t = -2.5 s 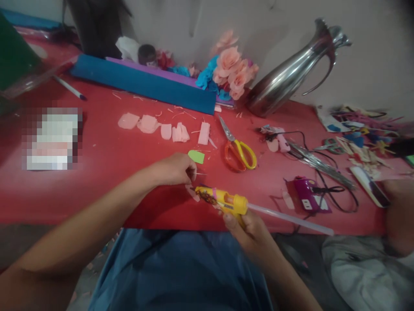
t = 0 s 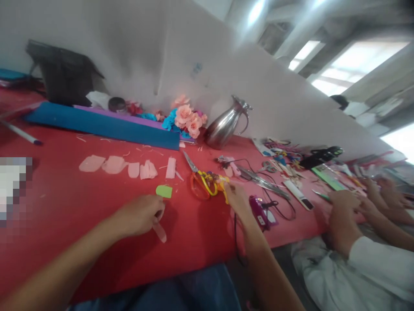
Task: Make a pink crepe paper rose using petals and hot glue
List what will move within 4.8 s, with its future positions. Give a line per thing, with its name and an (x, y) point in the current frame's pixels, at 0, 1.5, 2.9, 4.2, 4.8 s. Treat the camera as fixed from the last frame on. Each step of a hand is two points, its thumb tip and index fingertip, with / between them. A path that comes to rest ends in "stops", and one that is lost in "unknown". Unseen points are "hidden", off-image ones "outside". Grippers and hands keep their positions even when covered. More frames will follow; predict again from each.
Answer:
pink crepe paper petal: (159, 232) (168, 174) (167, 176) stops
left hand: (150, 216)/(155, 219) (165, 179)/(163, 177) (165, 178)/(161, 180) (161, 175)/(157, 179) (163, 178)/(161, 181)
right hand: (225, 179)/(226, 184) (173, 170)/(171, 171) (170, 171)/(170, 174) stops

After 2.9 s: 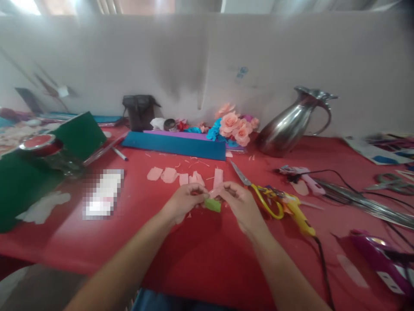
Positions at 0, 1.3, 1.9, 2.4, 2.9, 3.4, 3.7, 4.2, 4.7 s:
right hand: (217, 188)/(217, 191) (215, 190)/(215, 192) (216, 190)/(216, 191) (217, 189)/(216, 190) (217, 192)/(216, 193) (215, 192)/(215, 193) (216, 191)/(216, 192) (214, 195)/(213, 198) (214, 196)/(213, 198)

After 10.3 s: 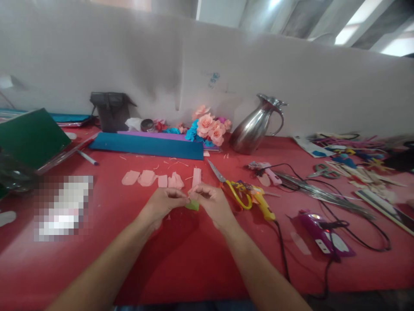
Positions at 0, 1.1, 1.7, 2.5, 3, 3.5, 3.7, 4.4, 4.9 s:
pink crepe paper petal: (190, 193) (184, 195) (182, 194) (178, 187) (177, 186) (184, 191) (184, 192) (166, 166) (170, 167)
thin flower stem stick: (188, 196) (183, 198) (181, 198) (180, 195) (179, 194) (182, 196) (182, 198) (165, 174) (169, 172)
left hand: (190, 199)/(188, 201) (186, 190)/(182, 192) (186, 193)/(181, 194) (180, 185)/(179, 187) (179, 182)/(179, 186) (186, 189)/(184, 193) (186, 191)/(184, 193) (168, 177)/(168, 179) (172, 180)/(171, 183)
right hand: (190, 193)/(191, 197) (183, 201)/(182, 202) (181, 203)/(179, 201) (181, 204)/(181, 205) (181, 205)/(181, 205) (183, 201)/(182, 201) (182, 203)/(180, 202) (189, 188)/(185, 187) (186, 182)/(182, 183)

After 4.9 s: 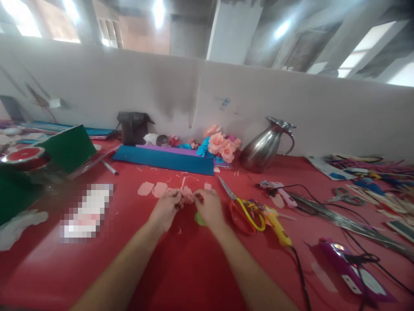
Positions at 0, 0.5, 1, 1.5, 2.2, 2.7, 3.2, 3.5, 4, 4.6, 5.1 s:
yellow hot glue gun: (273, 219) (273, 219) (273, 219) (275, 218) (279, 219) (237, 253) (227, 254) (226, 255) (226, 255) (225, 256) (228, 254)
thin flower stem stick: (182, 187) (178, 186) (179, 187) (185, 197) (194, 211) (195, 214) (197, 216) hidden hidden hidden hidden
pink crepe paper petal: (190, 195) (193, 193) (192, 198) (194, 213) (197, 236) (195, 239) (195, 245) stops
left hand: (185, 195)/(184, 197) (192, 197)/(189, 188) (191, 196)/(188, 201) unknown
right hand: (197, 197)/(193, 198) (200, 194)/(201, 197) (195, 198)/(194, 199) (266, 213)/(261, 210) (274, 230)/(277, 228) (237, 271)/(232, 261) (224, 261)/(226, 270) (223, 262)/(228, 276) (222, 262)/(227, 276) (222, 263)/(225, 273) (224, 260)/(228, 272)

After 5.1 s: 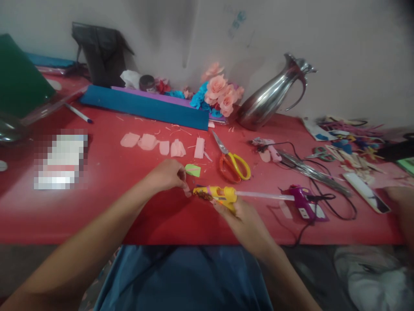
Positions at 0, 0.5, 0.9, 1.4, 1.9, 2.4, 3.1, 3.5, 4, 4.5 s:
yellow hot glue gun: (220, 195) (241, 176) (225, 191) (218, 190) (220, 190) (217, 190) (219, 190) (243, 165) (245, 157) (248, 161)
thin flower stem stick: hidden hidden hidden hidden hidden hidden hidden (190, 169) (187, 154) (190, 156)
pink crepe paper petal: (188, 192) (187, 190) (188, 187) (187, 189) (188, 189) (187, 189) (188, 188) (189, 187) (190, 170) (187, 164)
left hand: (188, 189)/(183, 186) (187, 184)/(183, 184) (188, 183)/(182, 182) (190, 187)/(183, 183) (187, 184)/(182, 183) (189, 186)/(182, 183) (188, 185)/(183, 183) (187, 181)/(185, 182) (189, 168)/(187, 160) (184, 164)/(190, 155)
right hand: (214, 201)/(215, 209) (235, 181)/(233, 187) (223, 195)/(224, 202) (216, 194)/(221, 203) (216, 194)/(222, 203) (216, 195)/(222, 205) (217, 194)/(222, 204) (241, 167)/(233, 174) (243, 157)/(247, 168) (191, 167)/(183, 166)

